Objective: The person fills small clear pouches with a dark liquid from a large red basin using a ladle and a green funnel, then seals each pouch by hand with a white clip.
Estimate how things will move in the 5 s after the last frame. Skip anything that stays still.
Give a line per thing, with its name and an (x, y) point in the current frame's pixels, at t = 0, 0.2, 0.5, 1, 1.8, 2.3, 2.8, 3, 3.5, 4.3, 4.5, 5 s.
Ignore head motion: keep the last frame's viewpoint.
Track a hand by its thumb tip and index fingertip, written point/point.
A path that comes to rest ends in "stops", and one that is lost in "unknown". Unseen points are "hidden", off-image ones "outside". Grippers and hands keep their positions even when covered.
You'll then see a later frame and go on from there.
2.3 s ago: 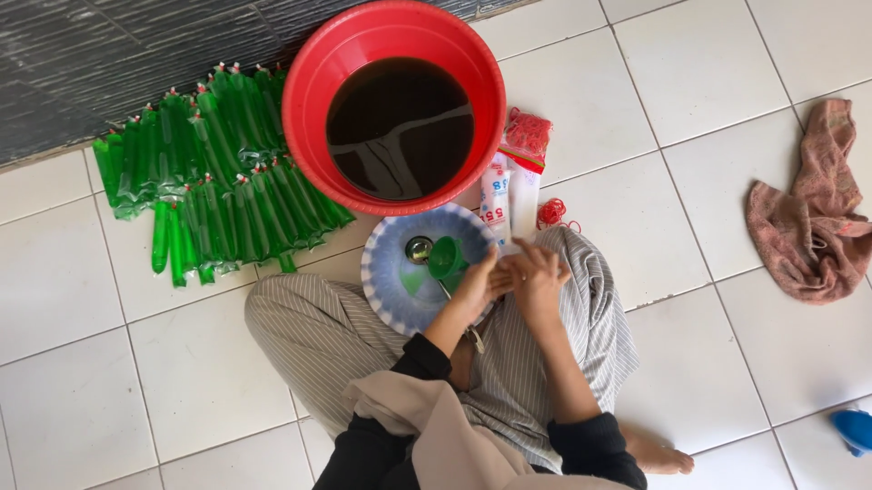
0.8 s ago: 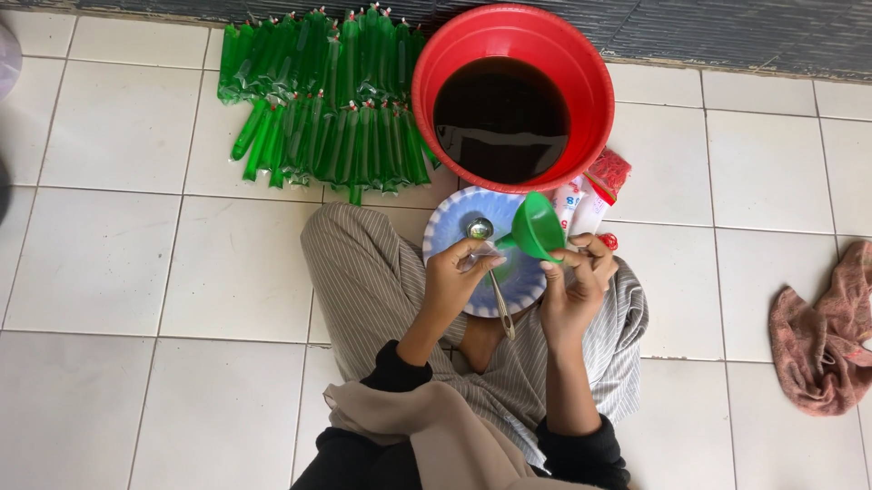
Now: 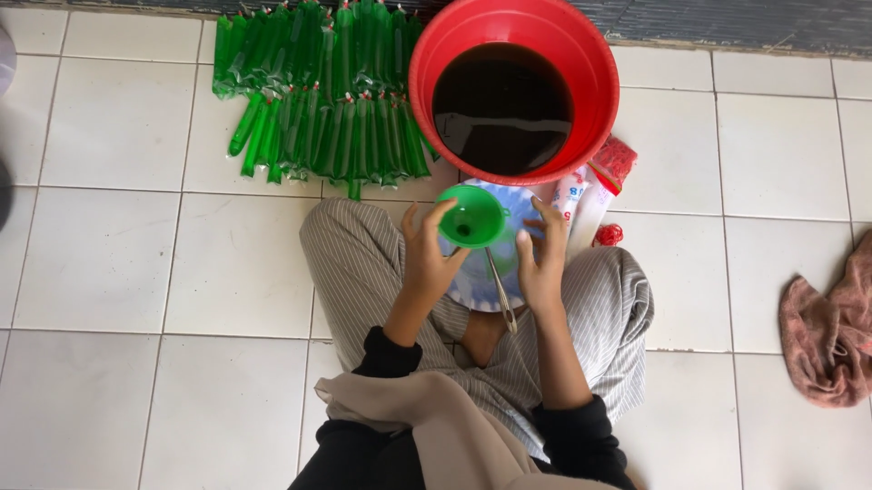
green plastic funnel: (470, 218) (457, 213) (431, 208) (451, 204) (483, 198) (505, 192) (515, 201) (513, 199) (516, 191) (500, 182) (494, 176) (485, 186)
small metal ladle: (496, 276) (494, 266) (511, 235) (544, 119) (549, 150) (558, 179) (559, 207) (558, 210) (568, 202) (554, 195) (547, 193) (569, 134)
left hand: (471, 240)/(451, 201) (464, 236)/(439, 200) (440, 226)/(407, 194) (458, 223)/(438, 192) (472, 221)/(468, 176) (496, 211)/(485, 159) (499, 219)/(497, 159) (501, 222)/(499, 160) (499, 216)/(500, 150) (493, 205)/(495, 137) (488, 200)/(486, 147) (483, 204)/(480, 165)
right hand: (523, 229)/(535, 199) (488, 274)/(506, 272) (528, 257)/(533, 258) (566, 145)/(563, 142) (577, 153)/(576, 154) (597, 182)/(594, 182) (595, 233)/(594, 221) (604, 243)/(594, 225) (624, 242)/(611, 226) (609, 238)/(598, 224) (599, 233)/(588, 221) (597, 165)/(594, 157)

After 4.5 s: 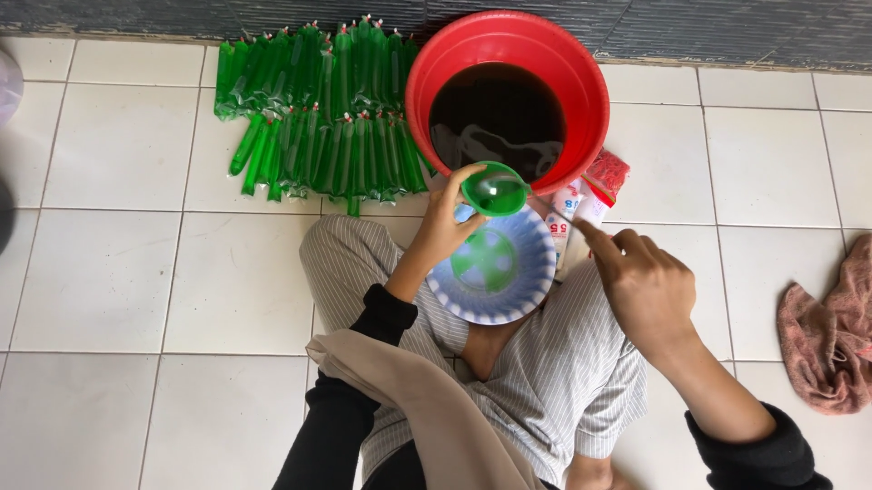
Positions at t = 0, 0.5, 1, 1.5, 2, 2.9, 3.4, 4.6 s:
green plastic funnel: (493, 189) (484, 199) (481, 188) (477, 189) (511, 178) (522, 147) (519, 154) (490, 147)
small metal ladle: (545, 204) (565, 151) (528, 166) (549, 159) (575, 169) (595, 153) (585, 149) (545, 156)
narrow clear plastic pouch: hidden hidden hidden hidden (485, 231) (493, 208) (486, 207) (471, 186)
left hand: (488, 212)/(485, 161) (482, 216)/(479, 179) (483, 208)/(470, 162) (475, 208)/(465, 167) (505, 199)/(499, 140) (513, 177)/(516, 99) (513, 181)/(515, 112) (487, 177)/(481, 118)
right hand: (597, 243)/(586, 231) (593, 177)/(589, 170) (550, 171)/(550, 171) (581, 163)/(577, 162) (637, 182)/(627, 174) (666, 156)/(677, 199) (687, 151)/(675, 203) (571, 172)/(568, 171)

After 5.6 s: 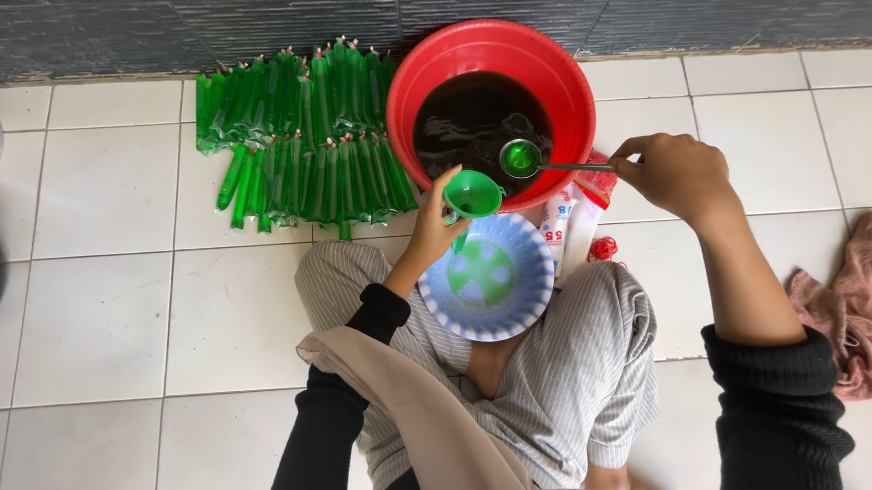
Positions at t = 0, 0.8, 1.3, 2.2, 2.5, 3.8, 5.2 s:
green plastic funnel: (471, 195) (481, 212) (479, 203) (458, 188) (453, 183) (455, 219) (435, 221)
small metal ladle: (567, 166) (549, 204) (544, 219) (555, 161) (564, 155) (515, 171) (534, 102)
narrow clear plastic pouch: (459, 240) (462, 262) (467, 254) (450, 232) (451, 218) hidden hidden
left hand: (471, 218)/(460, 171) (482, 231)/(465, 171) (479, 228)/(458, 164) (462, 207)/(439, 152) (459, 202)/(438, 148) (457, 234)/(440, 181) (439, 236)/(418, 190)
right hand: (617, 158)/(619, 165) (611, 232)/(618, 230) (601, 249)/(602, 247) (604, 204)/(600, 193) (593, 187)/(587, 179) (554, 178)/(543, 179) (557, 123)/(556, 125)

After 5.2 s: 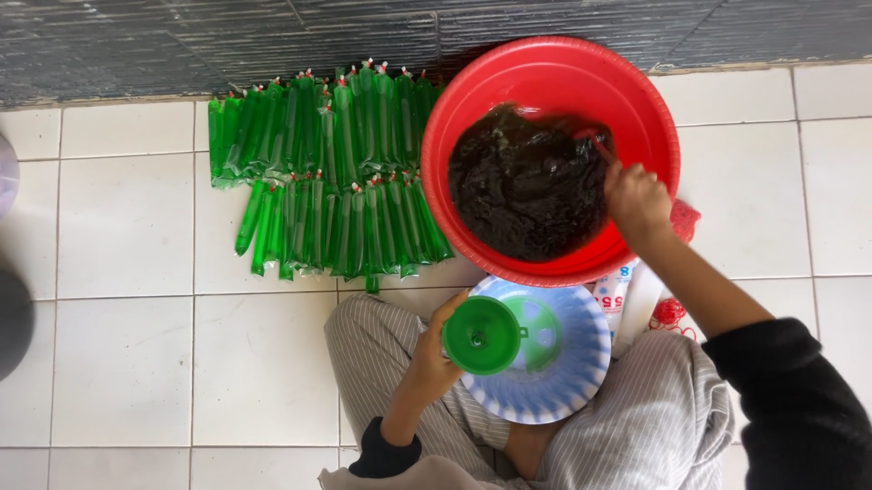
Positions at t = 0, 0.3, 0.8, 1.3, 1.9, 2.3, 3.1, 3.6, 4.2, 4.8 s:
green plastic funnel: (481, 335) (489, 345) (494, 351) (488, 354) (492, 351) (490, 356) (496, 362) (503, 322) (519, 293) (536, 295)
small metal ladle: (602, 151) (607, 225) (513, 217) (603, 172) (512, 188) (617, 174) (568, 185) (603, 232) (640, 319) (649, 342)
left hand: (485, 354)/(461, 294) (492, 365)/(469, 304) (494, 368)/(475, 308) (490, 375)/(466, 310) (491, 370)/(473, 309) (493, 376)/(471, 316) (499, 381)/(476, 316) (511, 345)/(487, 278) (528, 320)/(503, 257) (545, 321)/(524, 252)
right hand: (629, 180)/(628, 180) (613, 259)/(609, 235) (531, 222)/(526, 218) (632, 195)/(623, 204) (527, 196)/(536, 198) (642, 205)/(636, 204) (581, 194)/(589, 191) (633, 243)/(639, 237) (698, 344)/(703, 327) (706, 380)/(711, 353)

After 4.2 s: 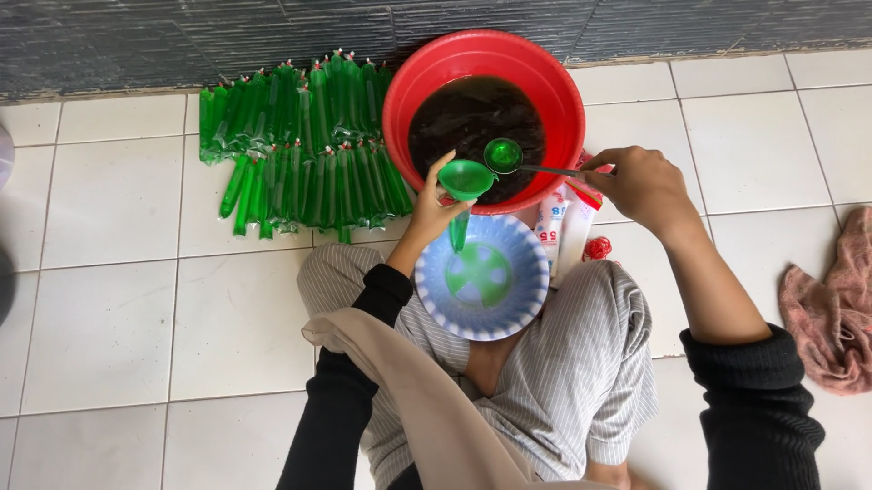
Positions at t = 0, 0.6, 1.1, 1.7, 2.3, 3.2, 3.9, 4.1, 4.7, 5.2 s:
green plastic funnel: (465, 180) (475, 170) (471, 173) (454, 171) (479, 137) (482, 138) (473, 151) (466, 157) (474, 224) (495, 249)
small metal ladle: (548, 170) (549, 167) (543, 165) (528, 186) (504, 192) (502, 195) (509, 202) (522, 207) (521, 283) (516, 278)
narrow clear plastic pouch: (458, 229) (467, 226) (464, 229) (451, 225) (459, 203) (467, 198) (469, 208) (467, 211) (466, 245) (466, 268)
left hand: (474, 202)/(450, 151) (485, 195)/(463, 135) (480, 201)/(457, 139) (465, 197)/(438, 138) (486, 159)/(472, 110) (491, 155)/(475, 109) (481, 177)/(455, 111) (476, 183)/(441, 119) (478, 240)/(449, 195) (483, 264)/(466, 220)
right hand: (585, 175)/(591, 172) (587, 186)/(592, 175) (590, 182)/(592, 173) (551, 228)/(552, 216) (528, 214)/(521, 210) (511, 219)/(514, 210) (519, 232)/(518, 222) (538, 244)/(536, 233) (560, 298)/(557, 296) (520, 240)/(518, 242)

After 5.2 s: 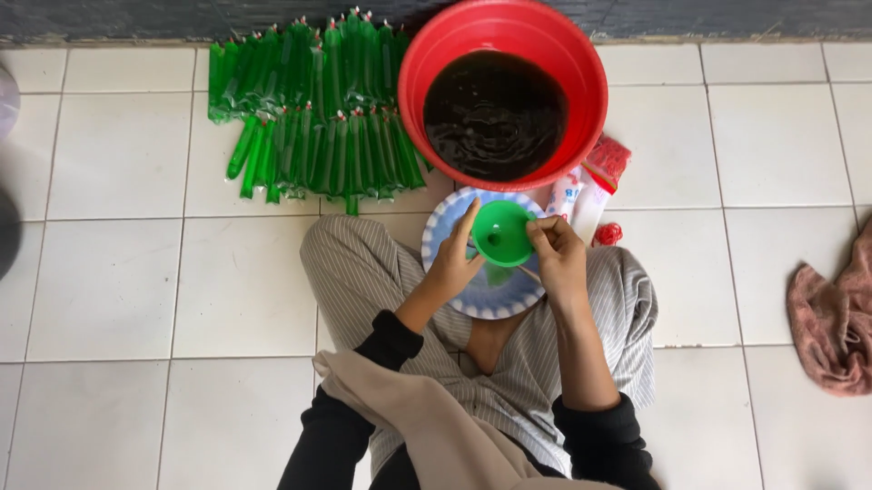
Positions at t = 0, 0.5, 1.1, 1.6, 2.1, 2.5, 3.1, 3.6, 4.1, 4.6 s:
green plastic funnel: (504, 233) (516, 240) (485, 268) stops
narrow clear plastic pouch: (473, 250) (486, 240) (492, 233) (484, 230) (511, 224) (522, 231) (567, 223) (539, 227) (484, 259) (476, 288)
red rubber band: hidden hidden hidden hidden hidden hidden hidden (586, 209) (492, 245) (489, 250)
left hand: (491, 248)/(477, 201) (492, 228)/(459, 166) (518, 213)/(522, 181) (511, 214)/(512, 196) (530, 225)/(510, 226) (540, 229)/(530, 240) (592, 223)/(587, 234) (560, 232)/(555, 242) (490, 249)/(490, 258) (486, 266)/(477, 271)
right hand: (532, 225)/(529, 227) (540, 240)/(545, 245) (508, 213)/(507, 201) (498, 201)/(499, 195) (530, 209)/(528, 196) (639, 229)/(643, 223) (617, 226)/(620, 224) (607, 210)/(608, 208) (507, 243)/(506, 244) (512, 247)/(504, 255)

